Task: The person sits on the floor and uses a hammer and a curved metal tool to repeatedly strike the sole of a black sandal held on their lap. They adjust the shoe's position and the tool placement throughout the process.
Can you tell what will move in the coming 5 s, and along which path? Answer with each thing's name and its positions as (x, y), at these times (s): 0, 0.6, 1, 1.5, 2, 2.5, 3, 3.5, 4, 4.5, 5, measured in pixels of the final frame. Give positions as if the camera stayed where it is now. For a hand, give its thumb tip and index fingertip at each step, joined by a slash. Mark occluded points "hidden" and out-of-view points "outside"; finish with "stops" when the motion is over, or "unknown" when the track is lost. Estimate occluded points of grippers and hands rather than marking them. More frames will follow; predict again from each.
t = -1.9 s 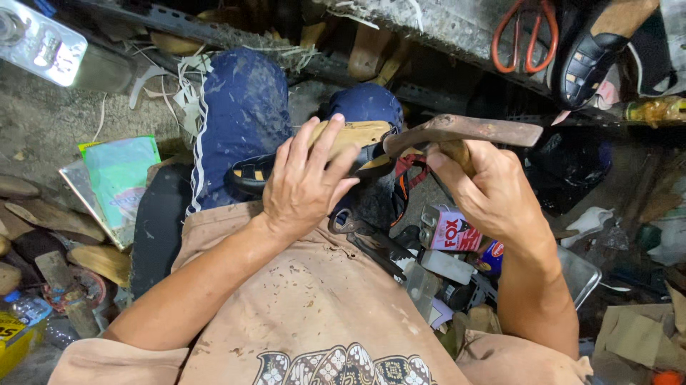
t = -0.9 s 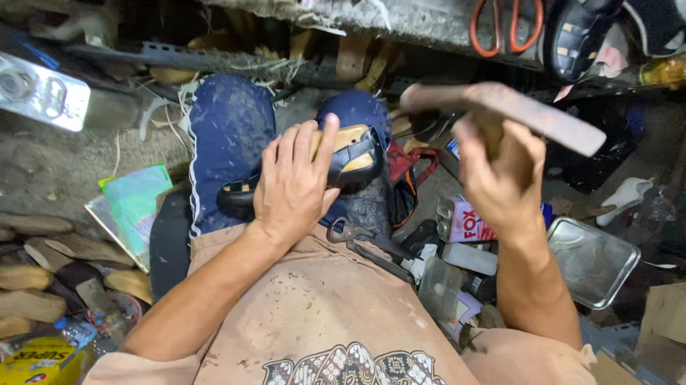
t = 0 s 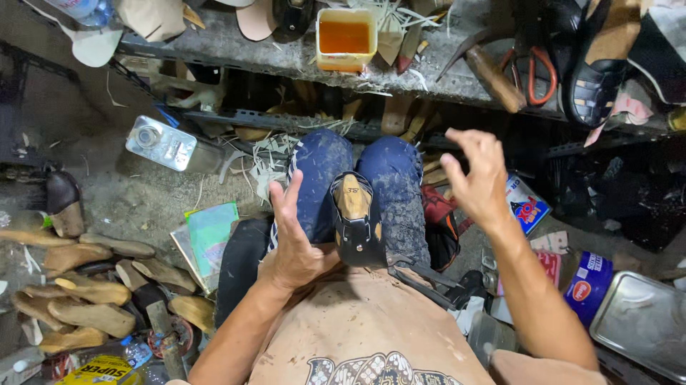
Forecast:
black sandal on a wooden last: (357, 217) (309, 184) (312, 201) (299, 227) (323, 227) (343, 196) (358, 203) (359, 200) (324, 180) (322, 184) (320, 189)
wooden-handled hammer: (488, 68) (488, 68) (488, 68) (482, 63) (418, 190) (484, 86) stops
metal pincers with black handles: (420, 283) (420, 283) (420, 283) (420, 283) (420, 283) (420, 283) (420, 283) (417, 279) (380, 226) (360, 241) (346, 236)
left hand: (360, 240)/(288, 211) (322, 200)/(286, 152) (295, 204)/(268, 154) (267, 193)/(304, 179) (312, 192)/(340, 184) (360, 181)/(323, 131) (380, 158)/(366, 145) (367, 176)/(371, 141) (304, 154)/(294, 135) (283, 142)/(302, 121) (275, 147)/(301, 148)
right hand: (447, 157)/(447, 135) (317, 184)/(320, 151) (361, 168)/(355, 145) (481, 85)/(489, 65) (420, 212)/(413, 244) (459, 101)/(470, 82) (436, 173)/(436, 160) (432, 290)/(420, 279) (376, 252)/(364, 231) (358, 251)/(324, 247) (348, 261)/(350, 272)

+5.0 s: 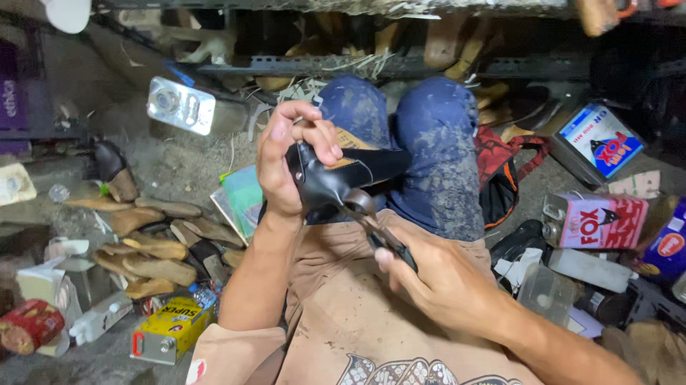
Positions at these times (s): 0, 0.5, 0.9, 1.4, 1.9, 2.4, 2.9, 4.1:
black sandal on a wooden last: (343, 171) (336, 165) (336, 162) (342, 159) (346, 161) (348, 163) (341, 157) (360, 163)
metal pincers with black handles: (377, 228) (361, 220) (357, 219) (355, 212) (356, 229) (362, 217) (353, 207) (450, 251)
left hand: (282, 125)/(316, 119) (272, 120)/(301, 122) (315, 178)/(299, 138) (312, 179)/(312, 148) (314, 182)/(313, 146) (321, 188)/(321, 154) (305, 184)/(298, 149) (314, 170)/(304, 146)
right hand: (382, 254)/(385, 263) (374, 241)/(365, 224) (382, 243)/(376, 229) (368, 229)/(360, 215) (383, 248)/(367, 224) (392, 232)/(378, 207) (372, 224)/(363, 221) (485, 203)/(487, 178)

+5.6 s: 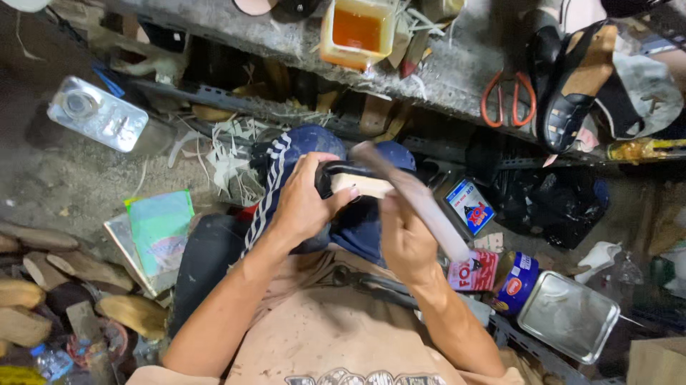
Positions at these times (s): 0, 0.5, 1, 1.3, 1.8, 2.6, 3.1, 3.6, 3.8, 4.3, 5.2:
black sandal on a wooden last: (359, 182) (348, 185) (341, 198) (329, 199) (405, 255) (421, 256) (380, 211) (344, 193) (341, 190) (334, 187) (335, 196)
wooden-handled hammer: (407, 200) (410, 205) (392, 189) (446, 98) (483, 81) stops
metal pincers with black handles: (377, 287) (377, 287) (377, 287) (377, 287) (377, 287) (388, 296) (418, 271) (381, 236) (358, 221) (365, 205) (389, 252)
left hand: (354, 192)/(336, 157) (340, 201)/(336, 167) (338, 216)/(331, 179) (329, 226)/(321, 178) (401, 285)/(408, 220) (400, 281)/(412, 236) (386, 242)/(361, 174) (331, 192)/(317, 143) (319, 196)/(320, 148) (317, 198)/(332, 161) (331, 211)/(319, 162)
right hand: (359, 193)/(357, 173) (389, 206)/(386, 208) (351, 198)/(358, 183) (424, 118)/(439, 122) (462, 130)/(467, 114) (397, 287)/(387, 279) (405, 291)/(408, 268) (382, 255)/(370, 242) (366, 243)/(344, 228) (386, 221)/(386, 232) (418, 273)/(386, 248)

